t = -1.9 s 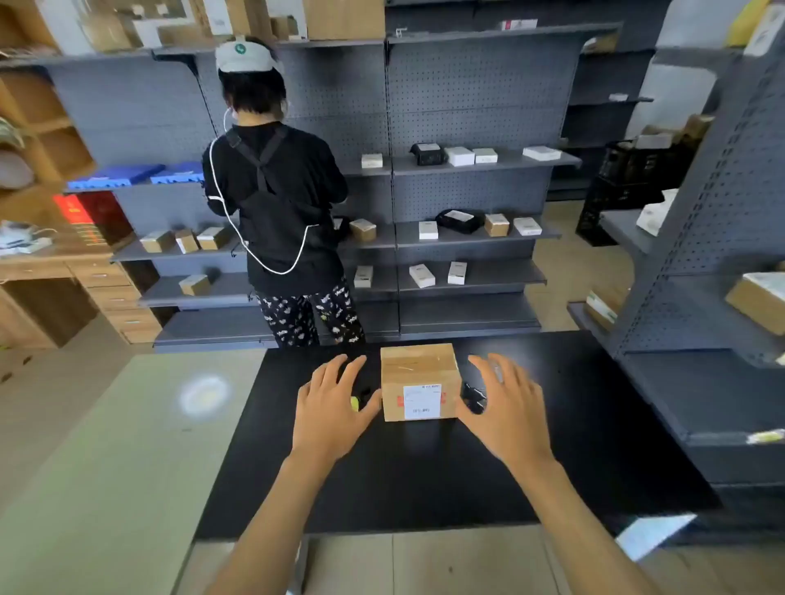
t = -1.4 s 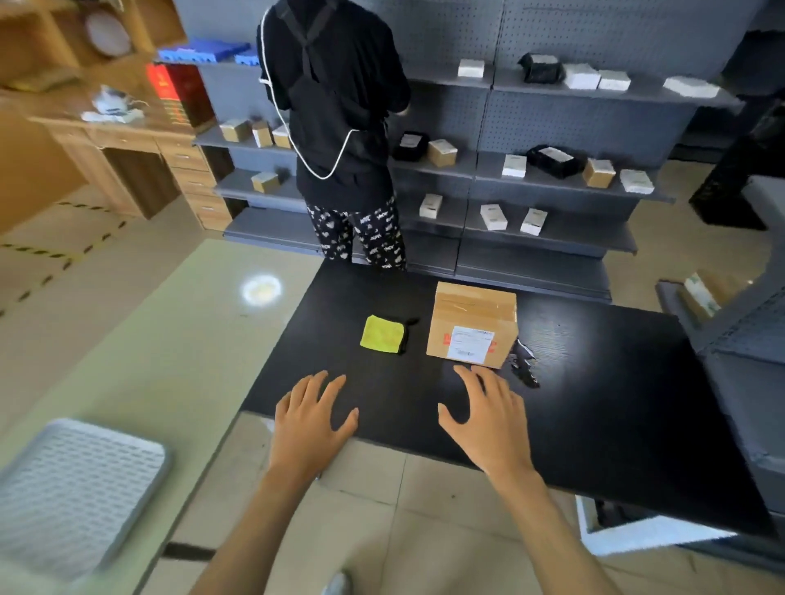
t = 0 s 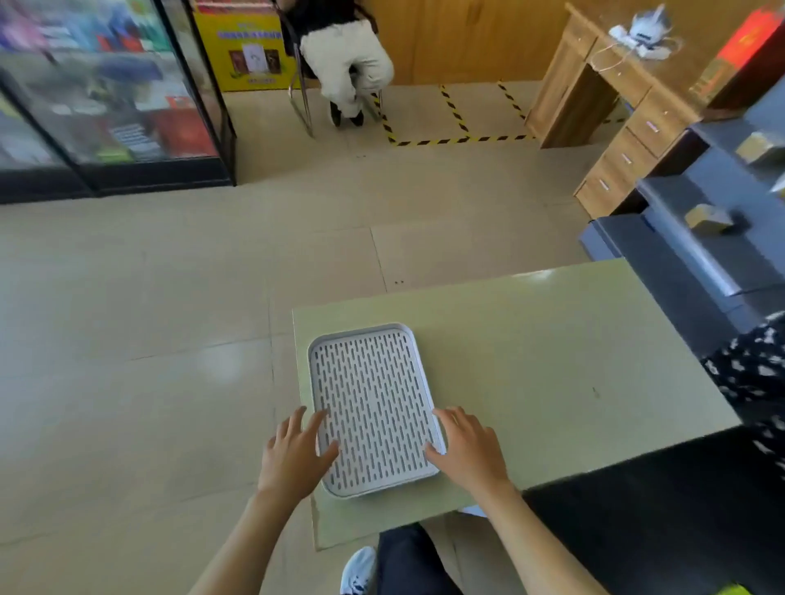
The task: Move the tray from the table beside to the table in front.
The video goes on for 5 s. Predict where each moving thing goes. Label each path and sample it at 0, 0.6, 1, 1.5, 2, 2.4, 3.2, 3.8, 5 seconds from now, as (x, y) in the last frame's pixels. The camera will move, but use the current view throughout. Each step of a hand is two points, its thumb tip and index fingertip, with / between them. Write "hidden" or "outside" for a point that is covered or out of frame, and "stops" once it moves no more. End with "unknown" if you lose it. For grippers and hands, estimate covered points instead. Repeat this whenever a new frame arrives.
white slotted plastic tray: (373, 407) (374, 402) (375, 400) (398, 418) (509, 550) outside outside outside outside
left hand: (338, 438)/(323, 406) (340, 428)/(328, 410) (344, 414)/(329, 398) (351, 421)/(346, 404) (436, 509)/(448, 489) outside outside outside outside
right hand: (426, 440)/(434, 408) (410, 416)/(413, 390) (410, 403)/(415, 385) (442, 430)/(450, 411) outside/(582, 576) outside unknown

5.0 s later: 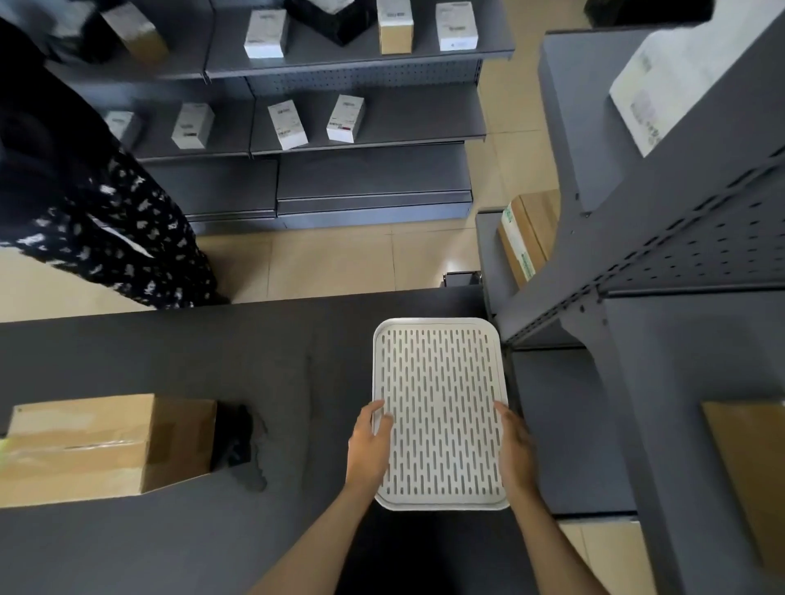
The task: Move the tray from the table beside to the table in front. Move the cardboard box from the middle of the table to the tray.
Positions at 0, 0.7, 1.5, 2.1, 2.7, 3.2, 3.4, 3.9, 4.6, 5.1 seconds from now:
taped cardboard box with white label: (108, 448) (108, 448) (108, 448) (125, 435) (129, 410) (306, 382) (377, 373) (452, 363) (446, 349) (458, 350)
left hand: (386, 412)/(385, 401) (349, 454)/(346, 433) (57, 554)/(74, 515) (7, 531)/(19, 458) outside (196, 457)/(195, 397) (293, 437)/(291, 383) (427, 417)/(422, 373) (410, 412)/(406, 368) (350, 435)/(352, 385)
right hand: (502, 412)/(492, 401) (440, 436)/(440, 416) (153, 533)/(166, 495) (79, 519)/(112, 464) (73, 505)/(95, 452) (291, 461)/(308, 419) (389, 443)/(404, 406) (496, 409)/(503, 381) (487, 395)/(489, 370) (451, 418)/(450, 389)

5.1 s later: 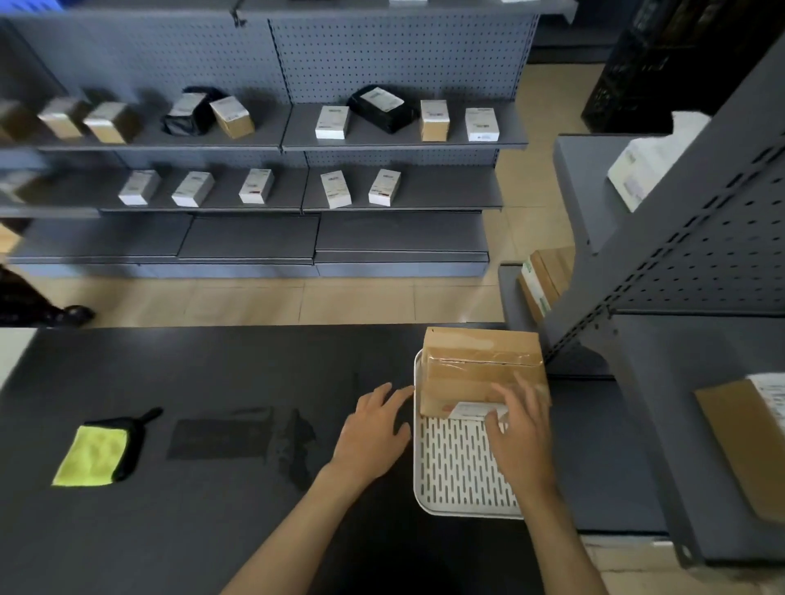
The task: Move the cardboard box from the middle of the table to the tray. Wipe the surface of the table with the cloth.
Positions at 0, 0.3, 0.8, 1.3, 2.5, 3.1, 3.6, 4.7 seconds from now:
yellow-green cloth with black trim: (96, 454) (96, 454) (96, 454) (98, 449) (302, 440) (354, 486) (353, 438) (309, 549)
left hand: (408, 422)/(409, 382) (317, 447)/(319, 406) (147, 476)/(155, 439) (101, 474)/(97, 440) (288, 459)/(288, 443) (292, 505)/(302, 487) (230, 515)/(239, 476) (210, 505)/(225, 471)
right hand: (492, 414)/(490, 391) (396, 423)/(391, 400) (199, 466)/(201, 445) (128, 481)/(134, 464) (293, 502)/(299, 484) (347, 507)/(346, 493) (351, 460)/(343, 444) (301, 576)/(292, 555)

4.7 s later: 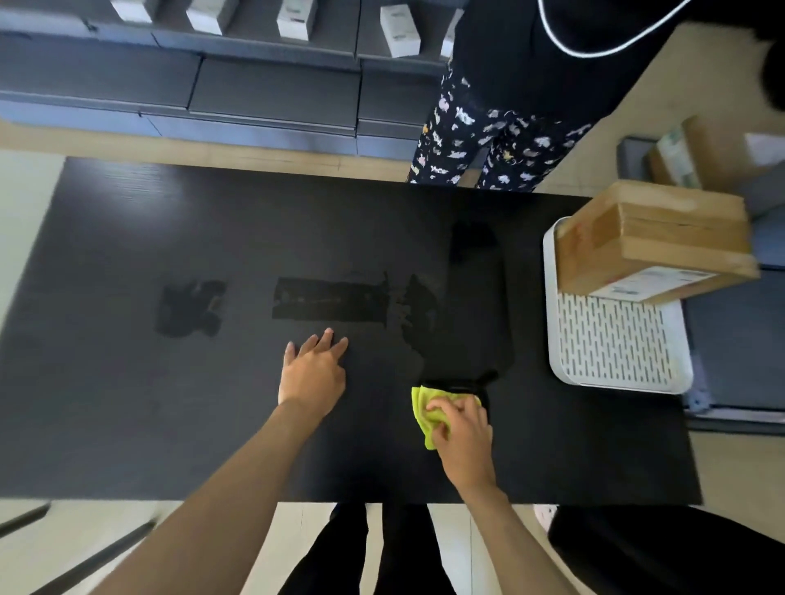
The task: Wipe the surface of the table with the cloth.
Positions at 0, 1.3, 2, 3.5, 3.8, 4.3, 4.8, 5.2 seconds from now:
yellow-green cloth with black trim: (442, 412) (408, 317) (375, 314) (313, 328) (326, 227) (316, 273) (275, 391) (294, 239)
left hand: (336, 365)/(342, 334) (326, 371)/(334, 342) (267, 357)/(265, 325) (262, 355)/(261, 323) (263, 355)/(260, 324) (262, 355)/(259, 324) (203, 347)/(199, 314) (205, 349)/(195, 315)
right hand: (440, 435)/(430, 416) (416, 337)/(403, 321) (391, 330)/(378, 317) (335, 352)/(325, 340) (341, 238)/(336, 228) (334, 287)/(327, 274) (295, 409)/(284, 395) (312, 248)/(305, 239)

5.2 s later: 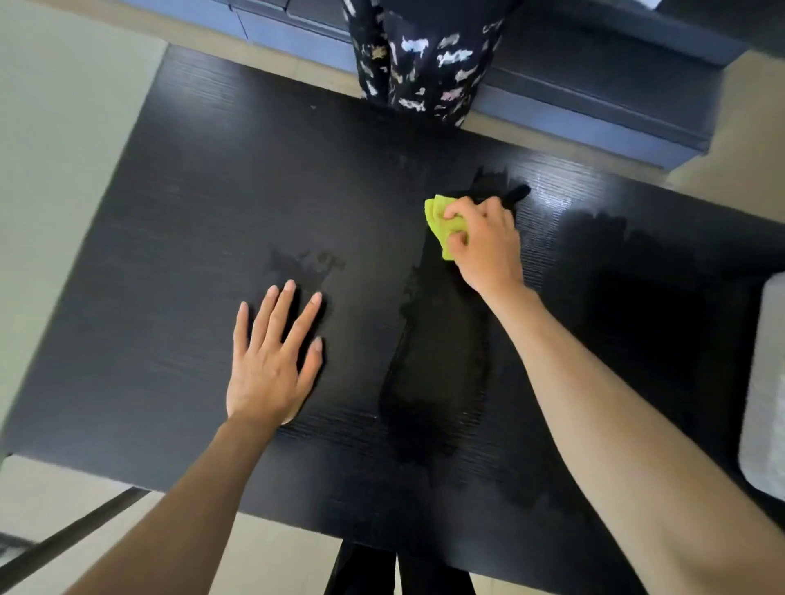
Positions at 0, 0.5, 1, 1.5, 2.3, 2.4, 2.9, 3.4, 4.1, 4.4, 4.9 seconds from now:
yellow-green cloth with black trim: (454, 223) (444, 214) (350, 410) (369, 321) (366, 249) (338, 306) (311, 295) (341, 138) (264, 384) (267, 411) (531, 499)
left hand: (313, 340)/(307, 295) (309, 338)/(300, 293) (304, 349)/(305, 303) (259, 305)/(259, 262) (252, 300)/(250, 257) (250, 300)/(252, 259) (248, 299)/(247, 258) (258, 300)/(249, 259) (199, 343)/(186, 299) (202, 413)/(186, 366) (354, 476)/(355, 423)
right hand: (460, 235)/(452, 220) (450, 225)/(444, 211) (347, 431)/(345, 404) (377, 344)/(369, 325) (366, 273)/(362, 256) (338, 333)/(334, 314) (316, 319)/(305, 299) (335, 159)/(325, 126) (248, 410)/(240, 364) (253, 431)/(251, 390) (508, 512)/(524, 473)

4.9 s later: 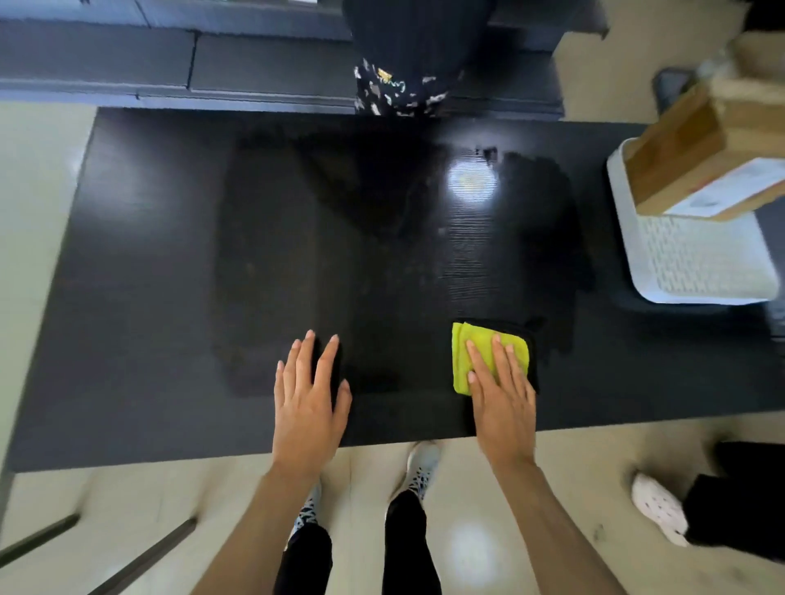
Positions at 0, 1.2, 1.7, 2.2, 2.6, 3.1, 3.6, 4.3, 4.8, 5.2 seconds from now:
yellow-green cloth with black trim: (489, 358) (415, 315) (236, 291) (395, 266) (562, 276) (558, 240) (404, 227) (225, 199) (405, 162) (546, 165)
left hand: (341, 380)/(330, 342) (305, 347)/(294, 317) (164, 331)/(143, 301) (318, 297)/(305, 265) (442, 299)/(432, 266) (446, 294)/(440, 263) (302, 276)/(294, 258) (182, 267)/(173, 242) (296, 248)/(303, 220) (397, 252)/(403, 226)
right hand: (475, 375)/(478, 342) (399, 333)/(401, 296) (219, 309)/(217, 271) (382, 281)/(386, 246) (550, 292)/(555, 259) (544, 254)/(549, 225) (390, 243)/(390, 210) (217, 214)/(206, 182) (401, 176)/(396, 143) (545, 185)/(539, 147)

